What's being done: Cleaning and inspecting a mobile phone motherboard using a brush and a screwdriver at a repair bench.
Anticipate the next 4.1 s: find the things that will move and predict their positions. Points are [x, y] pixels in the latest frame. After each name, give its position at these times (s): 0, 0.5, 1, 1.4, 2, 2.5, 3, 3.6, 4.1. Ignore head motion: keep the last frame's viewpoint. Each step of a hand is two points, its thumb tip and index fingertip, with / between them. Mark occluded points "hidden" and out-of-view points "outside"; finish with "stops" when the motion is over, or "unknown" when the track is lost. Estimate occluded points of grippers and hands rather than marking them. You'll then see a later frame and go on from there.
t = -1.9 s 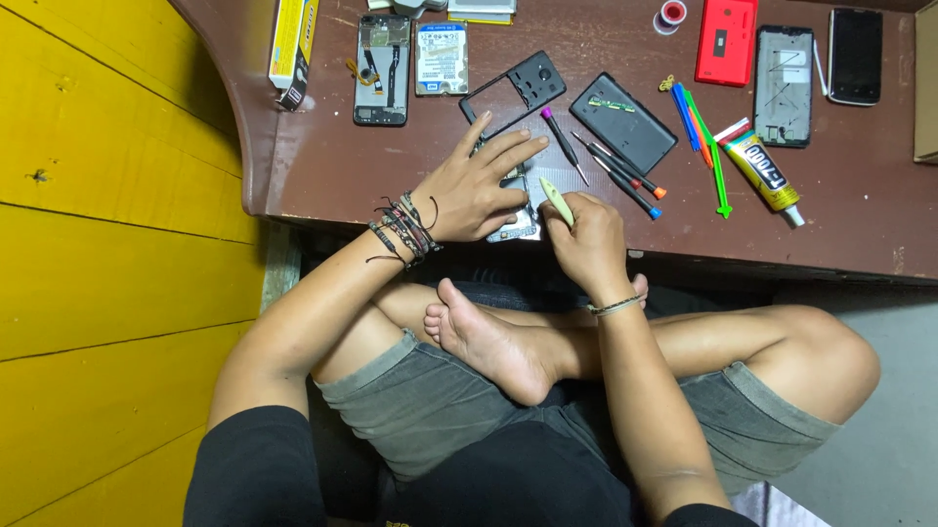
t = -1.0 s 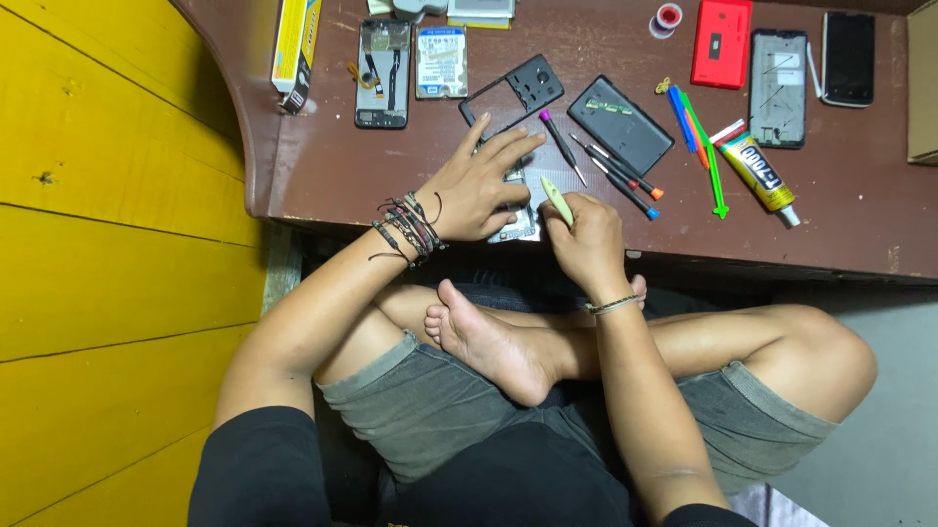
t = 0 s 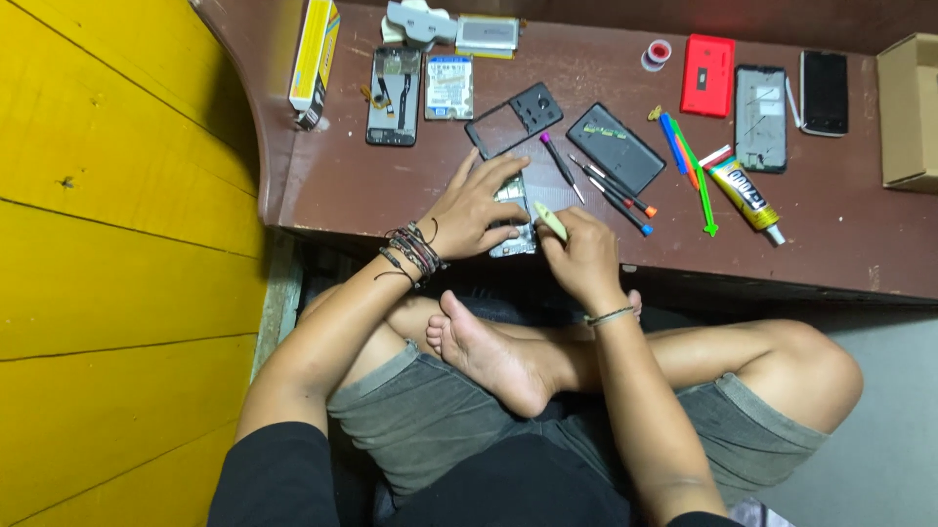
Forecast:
opened phone with exposed green motherboard: [511, 209] [510, 211] [505, 205] [492, 204] [475, 209] [465, 211] [462, 206] [470, 196] [482, 199]
purple-capped screwdriver: [561, 165] [561, 165] [561, 165] [561, 165] [561, 165] [576, 162] [701, 197] [641, 245] [641, 245]
left hand: [517, 233]/[521, 218] [519, 231]/[519, 217] [524, 248]/[510, 200] [512, 260]/[489, 194] [479, 259]/[460, 202] [459, 264]/[435, 195] [462, 256]/[431, 189] [472, 218]/[452, 192] [483, 209]/[475, 208]
right hand: [543, 232]/[546, 233] [543, 229]/[540, 227] [539, 235]/[540, 239] [558, 242]/[563, 223] [587, 196]/[589, 181] [589, 179]/[584, 165] [672, 199]/[666, 189] [599, 215]/[611, 204] [622, 210]/[630, 203]

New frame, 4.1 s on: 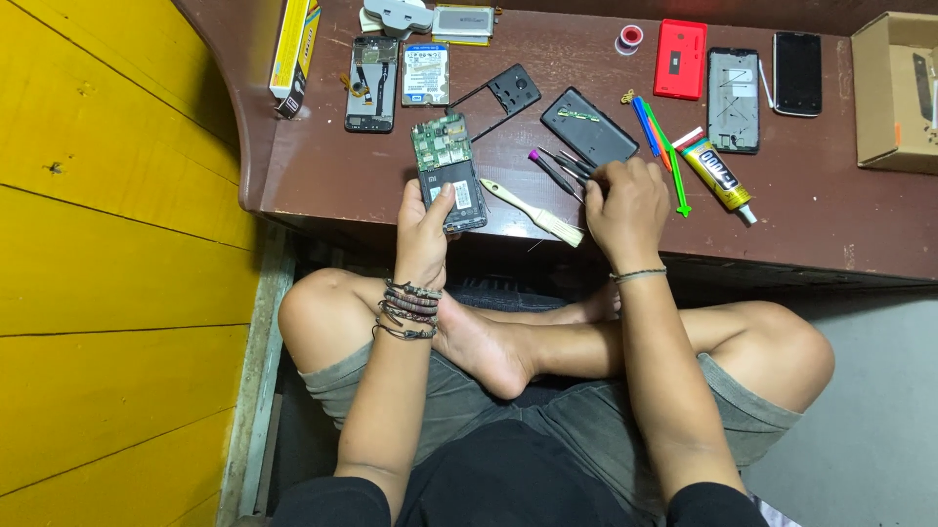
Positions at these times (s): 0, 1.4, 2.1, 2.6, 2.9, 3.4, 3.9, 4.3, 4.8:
opened phone with exposed green motherboard: [448, 173] [532, 190] [519, 202] [527, 214] [523, 217] stops
red-capped screwdriver: [573, 170] [668, 208] [631, 244] [657, 240] stops
left hand: [449, 182]/[443, 183] [569, 215]/[530, 193] [563, 219]/[525, 185] [575, 237]/[535, 187] [571, 242]/[531, 189] [565, 244]/[529, 192] stops
right hand: [591, 188]/[598, 181] [688, 205]/[642, 182] [600, 218]/[596, 205] [617, 221]/[635, 195] [612, 224]/[628, 200] [613, 226]/[625, 204] stops

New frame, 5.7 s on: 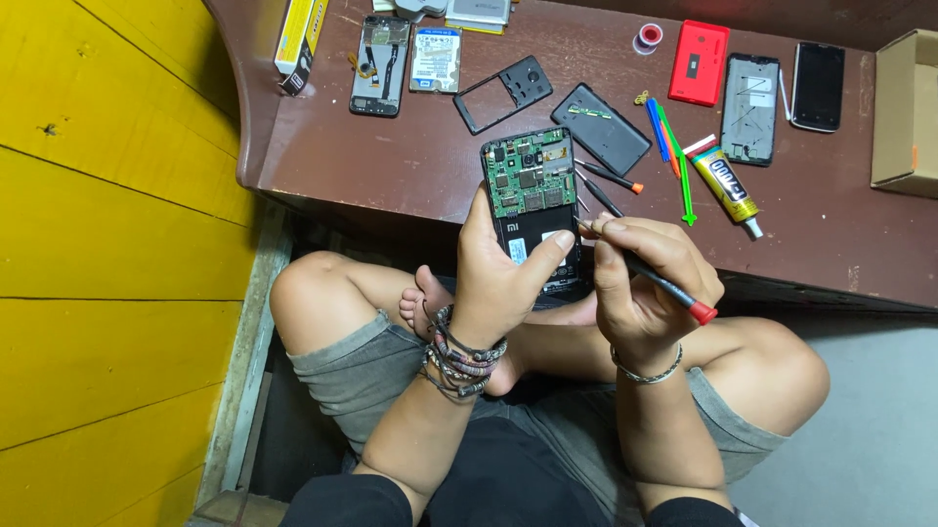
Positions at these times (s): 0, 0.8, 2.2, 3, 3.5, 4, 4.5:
opened phone with exposed green motherboard: [533, 211] [524, 205] [500, 215] [492, 222] [497, 221] [502, 219] [518, 226]
red-capped screwdriver: [646, 271] [651, 266] [617, 296] [599, 284] [606, 291] [626, 289] [668, 254]
left hand: [569, 236]/[537, 186] [563, 232]/[527, 183] [539, 216]/[505, 183] [536, 217]/[496, 190] [539, 222]/[502, 189] [542, 222]/[505, 191] [545, 234]/[528, 204]
right hand: [593, 232]/[605, 228] [598, 233]/[606, 231] [567, 261]/[576, 258] [550, 249]/[549, 224] [562, 252]/[554, 240] [581, 241]/[576, 236] [646, 236]/[624, 244]

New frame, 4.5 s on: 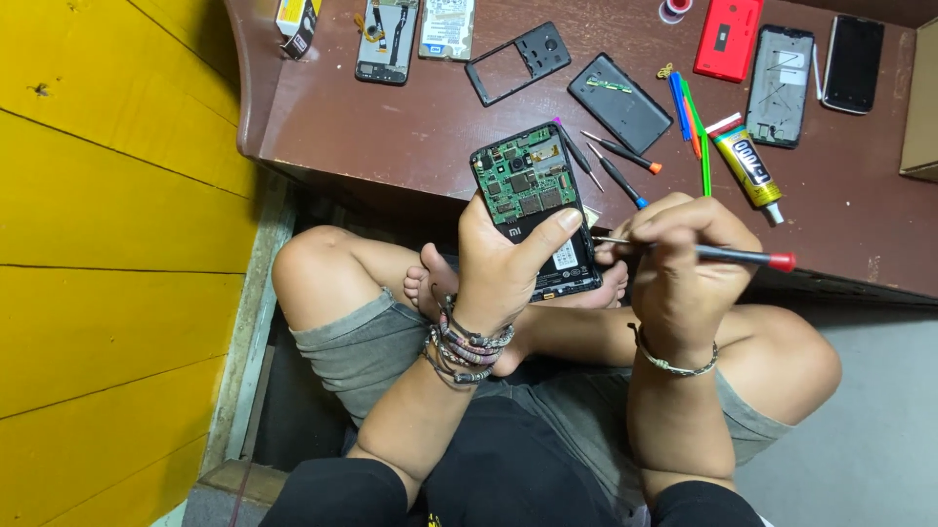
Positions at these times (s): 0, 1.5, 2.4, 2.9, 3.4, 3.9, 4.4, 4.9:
opened phone with exposed green motherboard: [535, 212] [532, 217] [527, 216] [521, 212] [514, 208] stops
red-capped screwdriver: [698, 250] [682, 266] [673, 270] [649, 285] [658, 274] [649, 279] stops
left hand: [564, 222]/[547, 189] [575, 224]/[545, 194] [569, 222]/[541, 193] [566, 226]/[528, 188] [559, 222]/[500, 167] stops
right hand: [677, 230]/[649, 236] [628, 238]/[622, 257] [617, 237]/[617, 257] [577, 242]/[593, 258] [591, 239]/[598, 257] [581, 240]/[591, 256] stops

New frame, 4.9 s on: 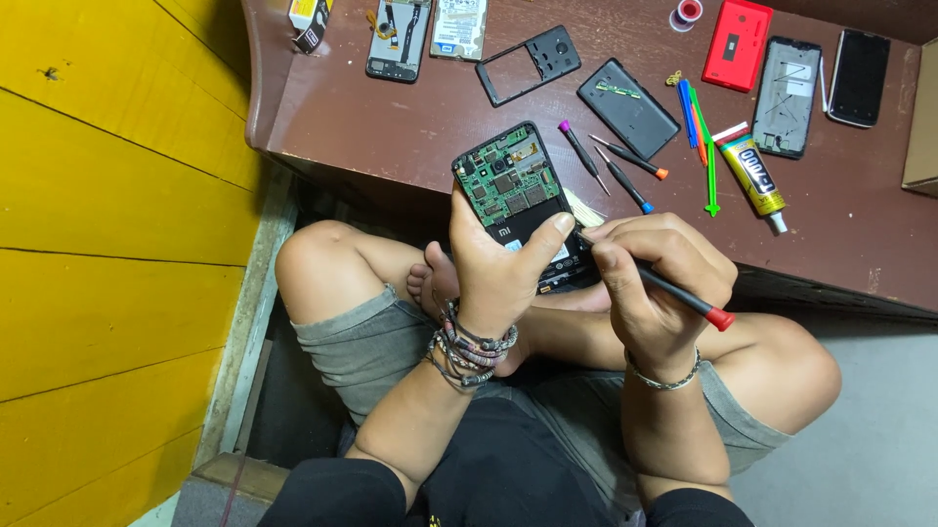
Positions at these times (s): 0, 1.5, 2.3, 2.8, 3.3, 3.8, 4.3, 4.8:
red-capped screwdriver: [658, 283] [674, 265] [673, 260] [674, 251] [676, 250] [672, 252] [673, 248] [673, 257]
left hand: [571, 222]/[511, 166] [574, 227]/[520, 167] [574, 228]/[521, 167] [573, 233]/[523, 172] stops
right hand: [593, 239]/[602, 256] [609, 244]/[615, 253] [618, 244]/[620, 253] [623, 234]/[622, 249] [629, 232]/[627, 251] [621, 232]/[622, 250] [621, 228]/[620, 251] [620, 240]/[619, 252]

